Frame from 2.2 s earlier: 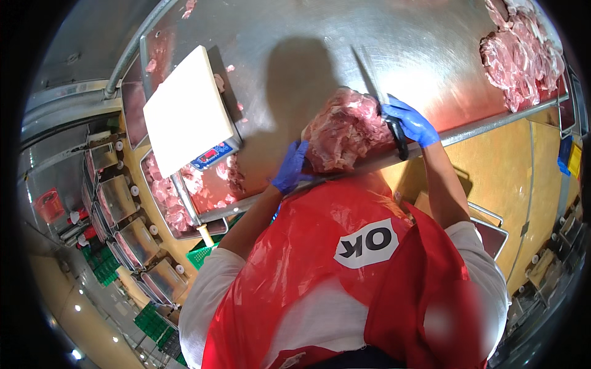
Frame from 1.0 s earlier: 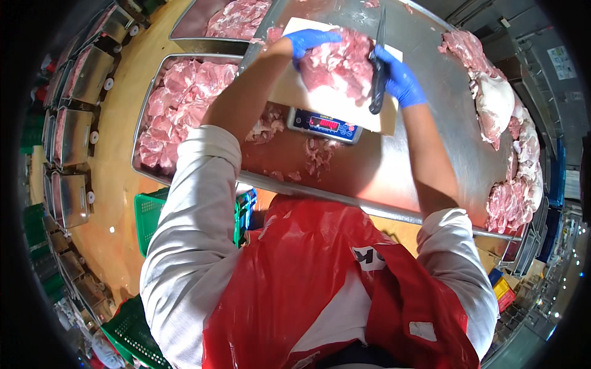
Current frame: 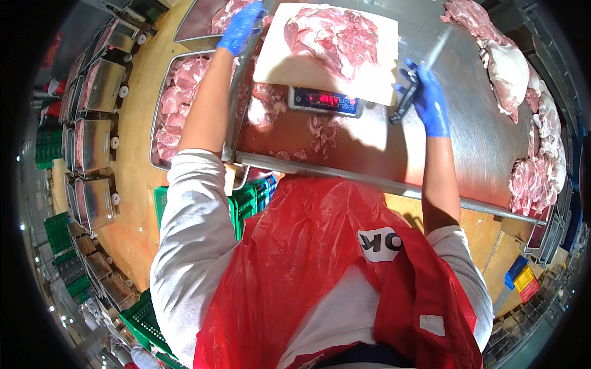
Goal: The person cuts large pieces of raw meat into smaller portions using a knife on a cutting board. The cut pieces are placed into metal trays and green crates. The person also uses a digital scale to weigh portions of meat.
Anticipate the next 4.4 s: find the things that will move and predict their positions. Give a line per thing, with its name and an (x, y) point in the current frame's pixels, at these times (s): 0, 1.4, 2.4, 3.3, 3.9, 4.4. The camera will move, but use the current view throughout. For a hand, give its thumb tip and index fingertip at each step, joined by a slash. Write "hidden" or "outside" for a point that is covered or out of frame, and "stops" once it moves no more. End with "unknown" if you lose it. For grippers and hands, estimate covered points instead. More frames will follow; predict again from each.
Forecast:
black-handled butcher knife: (422, 73) (326, 46) (379, 102) (330, 95) (316, 65) (312, 82)
boneless pink meat chunk: (332, 41) (342, 42) (346, 43) (343, 51) (347, 52) (342, 57)
thick slice of pink meat: hidden hidden hidden (299, 68) (295, 76) (293, 78)
left hand: (253, 8)/(259, 6) (296, 53)/(293, 44) (315, 49)/(304, 35) (298, 73)/(293, 55) (292, 100)/(292, 76) (284, 107)/(291, 88)
right hand: (422, 67)/(413, 65) (323, 58)/(331, 52) (379, 115)/(385, 111) (332, 110)/(338, 105) (311, 82)/(316, 75) (308, 102)/(316, 96)

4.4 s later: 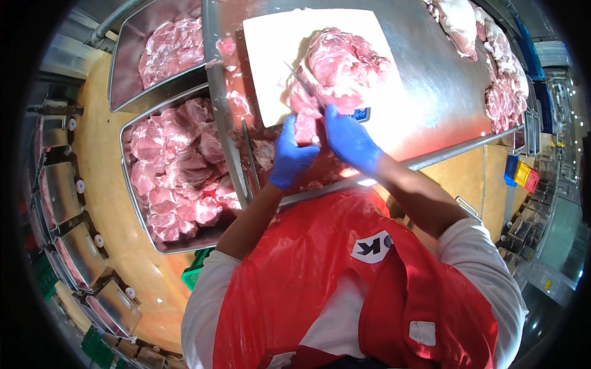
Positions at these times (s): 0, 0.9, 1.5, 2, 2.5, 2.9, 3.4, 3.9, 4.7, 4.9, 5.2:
black-handled butcher knife: (323, 105) (279, 94) (437, 72) (374, 81) (396, 71) (333, 53) (320, 74) (371, 122) (431, 119) (433, 114) (435, 104)
boneless pink meat chunk: (340, 67) (341, 78) (341, 78) (330, 62) (335, 44) (338, 42) (334, 45) (340, 58) stops
thick slice of pink meat: (304, 109) (241, 71) hidden hidden hidden hidden hidden hidden hidden hidden hidden
narrow strip of pink meat: hidden hidden hidden hidden hidden hidden (292, 67) (284, 93) (131, 28) hidden hidden
left hand: (311, 144)/(304, 119) (214, 72)/(227, 51) (262, 76)/(249, 66) (308, 62)/(310, 31) (308, 44)/(296, 24) (306, 54)/(297, 48) (296, 69)/(287, 64) (259, 96)/(258, 97) (88, 21)/(81, 19) outside (362, 51)/(343, 26)
right hand: (328, 129)/(333, 119) (280, 96)/(285, 94) (433, 66)/(427, 71) (371, 74)/(363, 82) (391, 77)/(391, 81) (330, 54)/(332, 52) (322, 90)/(328, 84) (379, 136)/(380, 124) (429, 129)/(429, 128) (429, 123)/(430, 125) (431, 114)/(432, 115)

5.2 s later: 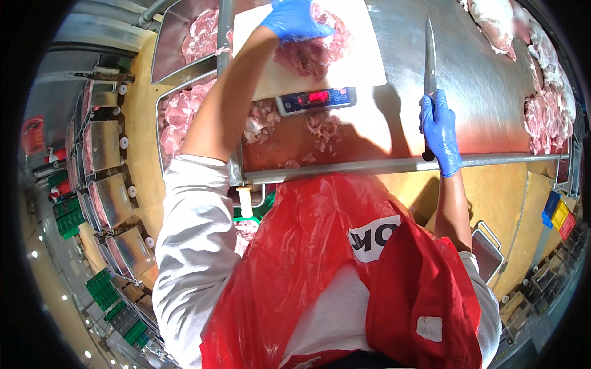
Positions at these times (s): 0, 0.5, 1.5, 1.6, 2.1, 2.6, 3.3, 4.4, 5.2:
black-handled butcher knife: (430, 89) (420, 86) (323, 17) (354, 20) (339, 30) (231, 97) (349, 86) (505, 199) (499, 239)
boneless pink meat chunk: (312, 42) (300, 37) (299, 44) (302, 47) (294, 38) (208, 120) (213, 162) hidden hidden
large pork cut with white skin: (492, 23) (492, 23) (492, 23) (492, 23) (492, 23) (492, 23) (492, 23) (492, 23) (479, 9)
left hand: (326, 29)/(313, 8) (278, 67)/(307, 51) (271, 32)/(256, 20) (241, 34)/(238, 25) (285, 40)/(259, 26) (189, 122)/(175, 110) (193, 177)/(197, 171) (463, 53)/(460, 48) outside
right hand: (424, 101)/(427, 102) (417, 94)/(419, 97) (320, 15)/(318, 21) (350, 16)/(345, 22) (327, 18)/(318, 17) (231, 106)/(223, 99) (349, 79)/(346, 89) (504, 200)/(500, 198) (500, 234)/(497, 235)

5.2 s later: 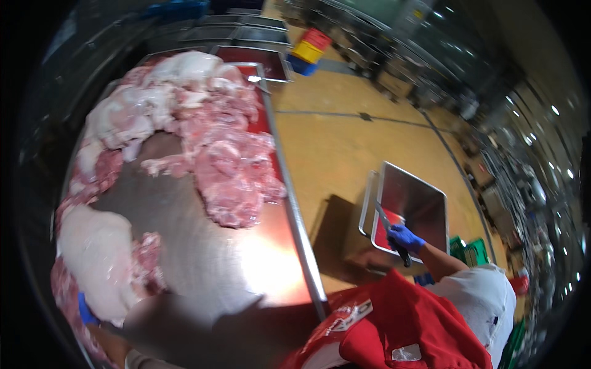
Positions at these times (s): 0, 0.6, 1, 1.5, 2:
black-handled butcher knife: (392, 232) (215, 206) (164, 223) (138, 242) (209, 260)
large pork cut with white skin: (106, 262) (112, 256) (108, 269) (110, 256) (193, 308)
left hand: (82, 290)/(89, 285) (124, 305)/(122, 305) (102, 311)/(86, 310) (88, 276)/(94, 274) (213, 343)/(197, 338)
right hand: (387, 233)/(387, 236) (220, 213)/(223, 217) (166, 228)/(165, 232) (134, 246)/(135, 251) (216, 263)/(216, 268)

